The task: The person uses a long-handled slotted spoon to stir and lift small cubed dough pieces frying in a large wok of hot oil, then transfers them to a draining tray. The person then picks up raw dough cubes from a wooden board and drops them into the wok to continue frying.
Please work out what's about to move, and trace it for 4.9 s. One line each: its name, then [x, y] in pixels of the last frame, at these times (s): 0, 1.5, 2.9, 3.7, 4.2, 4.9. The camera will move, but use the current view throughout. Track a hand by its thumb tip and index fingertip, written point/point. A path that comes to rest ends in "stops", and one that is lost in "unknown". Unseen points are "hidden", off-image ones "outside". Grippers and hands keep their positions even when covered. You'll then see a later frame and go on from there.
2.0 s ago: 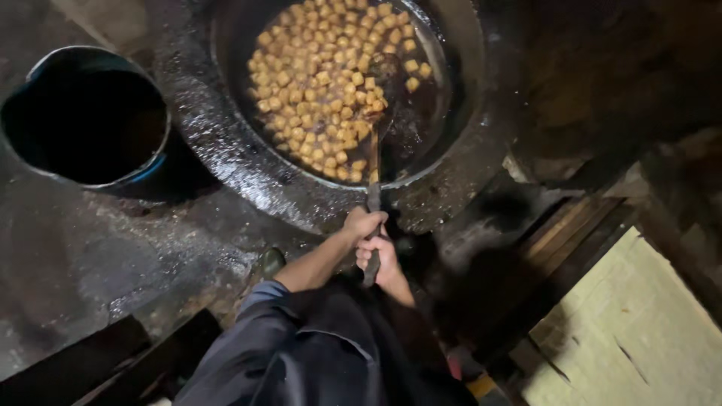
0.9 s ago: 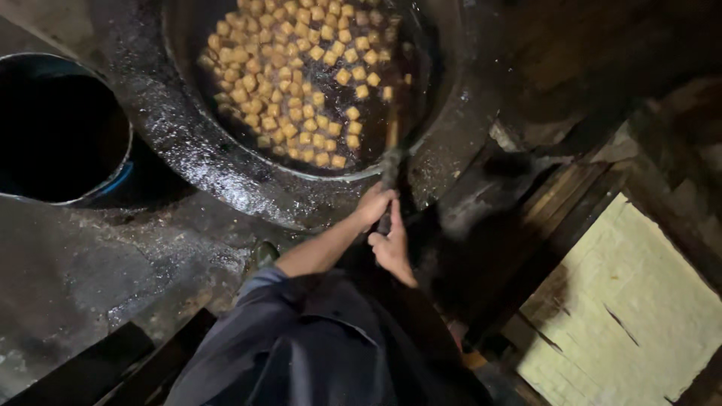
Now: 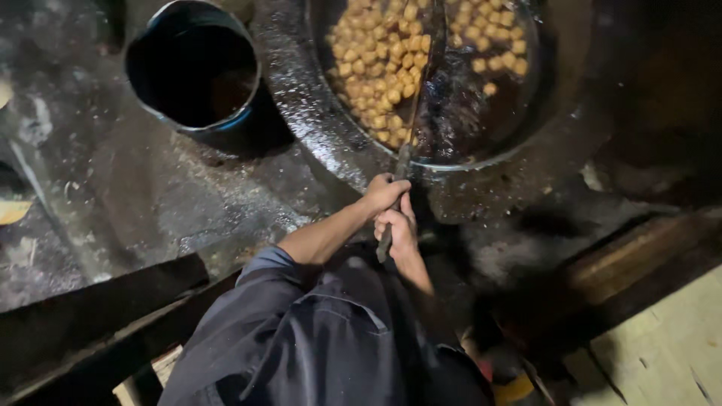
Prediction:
long-handled wire skimmer: [415, 113] [429, 131] [471, 140] [392, 117] [502, 142] [426, 131]
left hand: [409, 181]/[403, 185] [418, 194]/[409, 202] [455, 198]/[447, 209] [382, 194]/[382, 193] [484, 196]/[485, 192] [409, 193]/[403, 197]
right hand: [383, 214]/[394, 186] [395, 222]/[403, 205] [423, 218]/[435, 201] [364, 237]/[381, 197] [445, 227]/[477, 202] [386, 222]/[398, 194]

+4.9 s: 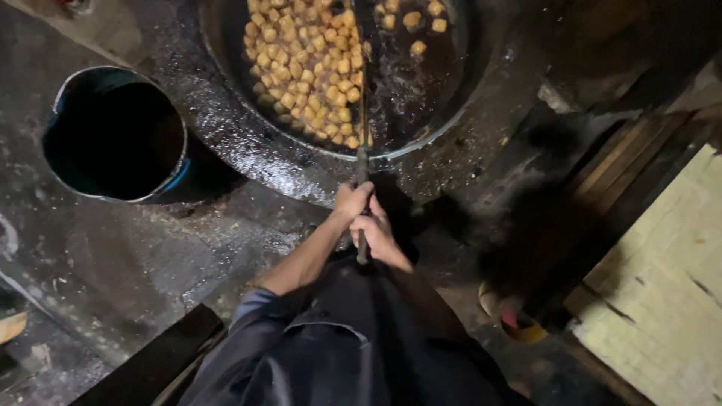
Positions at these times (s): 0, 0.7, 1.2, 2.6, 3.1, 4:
long-handled wire skimmer: [364, 118] [367, 100] [448, 101] [452, 98] [395, 119] [348, 108]
left hand: [370, 184]/[367, 189] [385, 173]/[386, 171] [445, 161]/[444, 172] [450, 165]/[452, 166] [405, 177]/[400, 191] [378, 191]/[378, 187]
right hand: [355, 221]/[359, 188] [375, 224]/[389, 181] [417, 199]/[437, 164] [419, 209]/[447, 170] [390, 211]/[391, 188] [372, 243]/[380, 195]

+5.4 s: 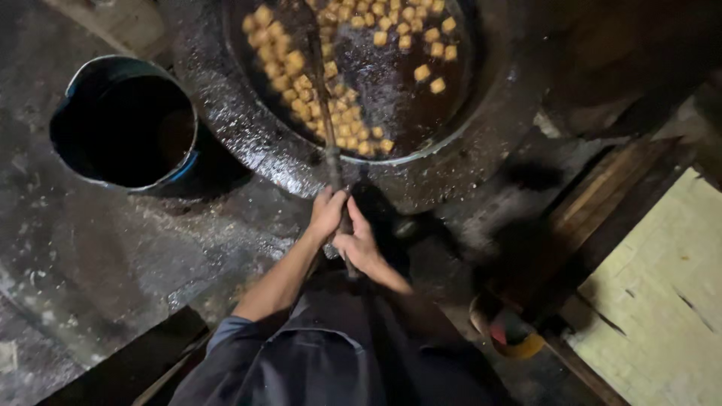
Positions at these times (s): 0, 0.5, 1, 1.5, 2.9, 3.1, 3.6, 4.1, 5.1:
long-handled wire skimmer: [326, 118] [450, 102] [419, 128] [377, 115] [392, 163] [393, 190] [395, 190] [391, 181] [393, 190]
bunch of golden fried dough cubes: hidden hidden hidden hidden [390, 68] [379, 109] [385, 112] [380, 116] [381, 116]
left hand: [344, 190]/[345, 193] [450, 161]/[448, 163] [439, 182]/[433, 194] [368, 192]/[360, 188] [309, 259]/[299, 243] [350, 276]/[339, 259] [391, 285]/[384, 268] [422, 224]/[427, 237] [430, 248]/[427, 252]
right hand: [338, 241]/[347, 195] [421, 203]/[444, 167] [423, 203]/[416, 208] [397, 175]/[386, 178] [395, 281]/[399, 267] [392, 301]/[396, 291] [398, 303]/[418, 285] [407, 307]/[421, 289] [423, 335]/[435, 318]

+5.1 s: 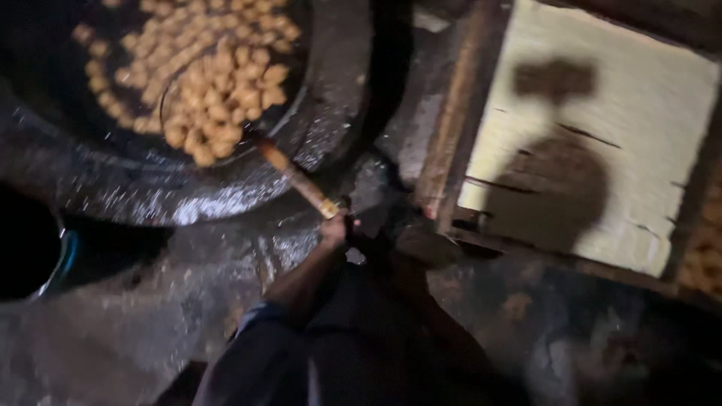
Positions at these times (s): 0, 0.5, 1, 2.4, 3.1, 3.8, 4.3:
long-handled wire skimmer: [282, 164] [283, 154] [285, 153] [297, 151] [267, 110] [288, 150] [290, 155]
bunch of golden fried dough cubes: [222, 99] [207, 84] [212, 75] [238, 86] [180, 63] [213, 83] [224, 83]
left hand: [345, 199]/[348, 203] [356, 197]/[358, 199] [361, 200]/[365, 201] [364, 192]/[364, 198] [339, 158]/[339, 160] [358, 194]/[360, 200] [360, 193]/[356, 200]
right hand: [379, 280]/[387, 258] [391, 277]/[397, 256] [394, 275]/[401, 256] [398, 270]/[403, 253] [375, 226]/[379, 210] [390, 265]/[399, 251] [393, 271]/[403, 263]

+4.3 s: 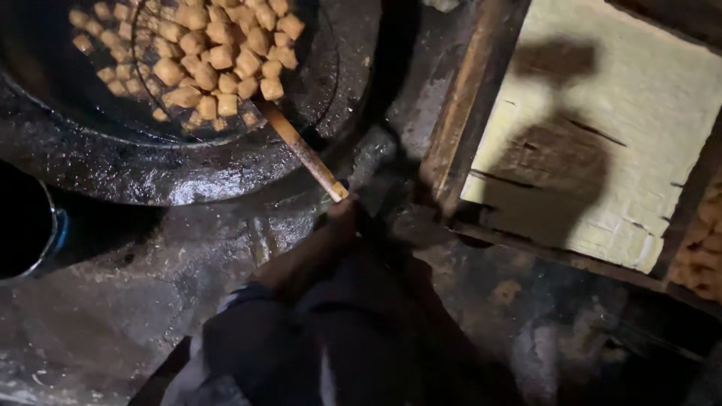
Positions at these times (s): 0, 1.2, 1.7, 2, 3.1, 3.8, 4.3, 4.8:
long-handled wire skimmer: [290, 135] [659, 236] [705, 230] [713, 233] outside outside [714, 219] [567, 237]
bunch of golden fried dough cubes: [223, 56] hidden outside outside outside hidden hidden hidden
left hand: [360, 178]/[357, 185] [615, 313]/[610, 308] [641, 304]/[646, 297] [654, 306]/[655, 298] outside/[708, 306] outside [698, 326]/[696, 300] [590, 329]/[590, 297]
right hand: [391, 256]/[400, 248] [540, 383]/[570, 364] [613, 385]/[615, 352] [625, 385]/[623, 355] [604, 357]/[598, 340] [665, 377]/[660, 349] [604, 359]/[598, 352] [567, 369]/[539, 352]

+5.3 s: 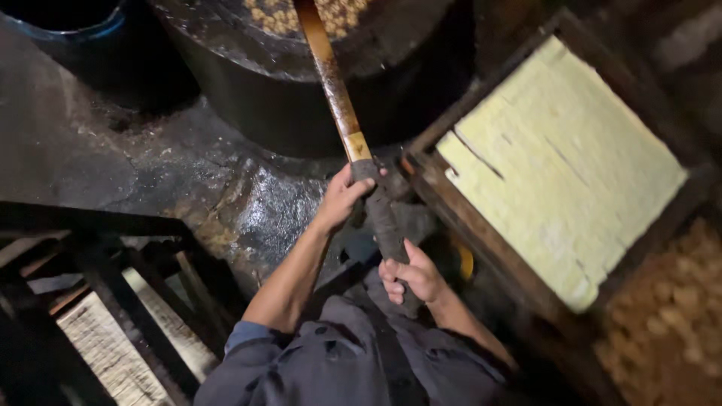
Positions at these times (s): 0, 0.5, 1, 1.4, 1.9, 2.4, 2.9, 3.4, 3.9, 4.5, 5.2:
long-handled wire skimmer: [331, 73] outside outside [339, 29] outside outside [310, 40] [313, 72] [312, 67] [312, 63] outside
left hand: [371, 180]/[375, 163] [316, 121]/[304, 113] [289, 123]/[281, 123] [307, 69]/[301, 61] [223, 77]/[219, 67] [181, 124]/[175, 117] [263, 126]/[261, 116] [328, 155]/[322, 153] [340, 109]/[339, 120] [339, 125]/[337, 133] [335, 52]/[335, 62]
right hand: [391, 262]/[382, 240] [391, 79]/[404, 62] [426, 64]/[438, 60] [380, 77]/[384, 78] [275, 49]/[280, 53] [282, 19]/[288, 19] [320, 148]/[333, 137] [310, 181]/[324, 172] [323, 183]/[345, 185] [321, 192]/[340, 190] [319, 136]/[339, 129]

